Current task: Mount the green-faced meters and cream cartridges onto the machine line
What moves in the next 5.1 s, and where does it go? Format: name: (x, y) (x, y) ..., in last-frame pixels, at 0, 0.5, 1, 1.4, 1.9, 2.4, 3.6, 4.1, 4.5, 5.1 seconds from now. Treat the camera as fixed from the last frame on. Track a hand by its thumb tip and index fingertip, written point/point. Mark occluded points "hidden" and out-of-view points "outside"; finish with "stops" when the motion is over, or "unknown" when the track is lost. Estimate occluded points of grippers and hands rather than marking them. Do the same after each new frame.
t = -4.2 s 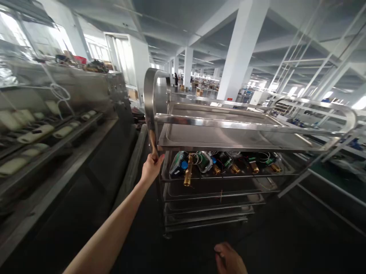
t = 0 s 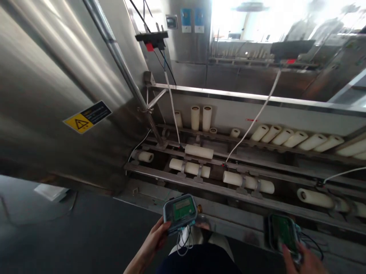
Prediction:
green-faced meter: (181, 212) (168, 205) (168, 207) (168, 209) (149, 189) (161, 159) (162, 157) (159, 156) (161, 153) (161, 153)
cream cartridge: (190, 168) (190, 168) (190, 168) (187, 168) (198, 171) (205, 172) (200, 172) (196, 170) stops
left hand: (170, 223)/(172, 219) (159, 213)/(163, 210) unknown

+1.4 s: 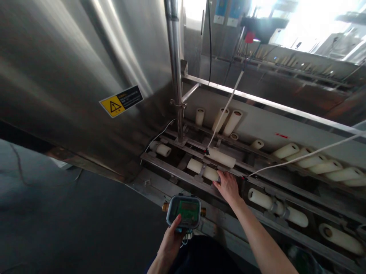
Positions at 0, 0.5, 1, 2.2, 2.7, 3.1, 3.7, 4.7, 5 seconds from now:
green-faced meter: (184, 212) (173, 190) (184, 158) (183, 155) (181, 153) stops
cream cartridge: (204, 171) (214, 176) (219, 178) (216, 178) (213, 176) stops
cream cartridge: (278, 208) (278, 208) (278, 208) (278, 208) (278, 208) (275, 202) (270, 201) (277, 204) (277, 204)
left hand: (183, 216)/(183, 213) (170, 193)/(171, 192) (183, 160)/(182, 159) (180, 156)/(179, 156) (174, 160)/(175, 160) (184, 181)/(180, 173) (276, 211)/(280, 200) (263, 206)/(266, 193) (263, 207)/(266, 193)
right hand: (216, 182)/(218, 171) (227, 186)/(229, 177) (232, 188)/(235, 180) (232, 187)/(243, 189) (228, 186)/(237, 186) (268, 207)/(271, 199) (279, 213)/(276, 199) (275, 213)/(270, 199) (277, 214)/(271, 199)

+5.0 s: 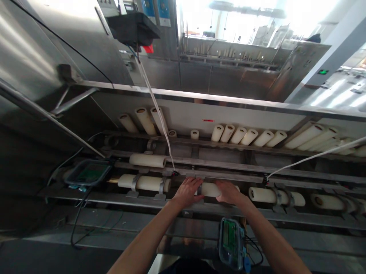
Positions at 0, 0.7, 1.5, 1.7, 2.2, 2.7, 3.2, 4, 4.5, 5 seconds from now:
cream cartridge: (144, 183) (144, 183) (144, 183) (144, 183) (144, 183) (144, 183) (144, 183) (145, 185) (146, 185) (152, 186)
cream cartridge: (212, 190) (226, 147) (207, 130) stops
metal cradle bracket: (171, 196) (171, 196) (171, 196) (171, 196) (171, 196) (171, 196) (171, 196) (171, 196) (171, 196) (175, 189)
left hand: (201, 198)/(204, 182) (196, 200)/(199, 181) (200, 202)/(200, 183) (200, 203)/(201, 183) (199, 202)/(200, 182) (199, 202)/(200, 182) (201, 202)/(202, 182) (139, 182)/(140, 176) stops
right hand: (219, 198)/(215, 185) (220, 158)/(224, 149) (202, 133)/(210, 128) stops

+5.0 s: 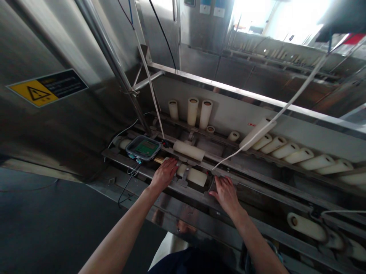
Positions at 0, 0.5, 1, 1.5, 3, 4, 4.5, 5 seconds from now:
cream cartridge: (188, 174) (186, 172) (183, 171) (180, 169) (187, 168) stops
cream cartridge: (325, 236) (325, 236) (325, 236) (325, 236) (300, 220) (296, 217) (296, 216) (300, 218)
metal cradle bracket: (220, 186) (210, 181) (205, 180) (194, 177) (194, 173) stops
metal cradle bracket: (232, 192) (232, 192) (232, 192) (232, 192) (257, 201) (269, 206) (271, 206) (279, 209)
left hand: (177, 168)/(178, 162) (184, 173)/(184, 164) (194, 181)/(199, 174) (191, 175)/(197, 166) (262, 198)/(253, 194) (273, 208)/(262, 198) (273, 209)/(258, 196) (276, 206)/(268, 203)
right hand: (212, 192)/(214, 177) (206, 190)/(211, 174) (202, 188)/(208, 173) (192, 186)/(198, 171) (329, 240)/(321, 221) (317, 237)/(304, 214) (314, 235)/(299, 215) (310, 232)/(301, 217)

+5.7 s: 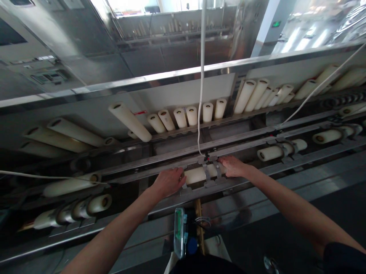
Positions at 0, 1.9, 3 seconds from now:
green-faced meter: (181, 232) (181, 232) outside
left hand: (185, 177)/(181, 177) (187, 192)/(181, 175) outside
right hand: (228, 173)/(219, 165) (228, 174)/(218, 168) (173, 247)/(174, 231)

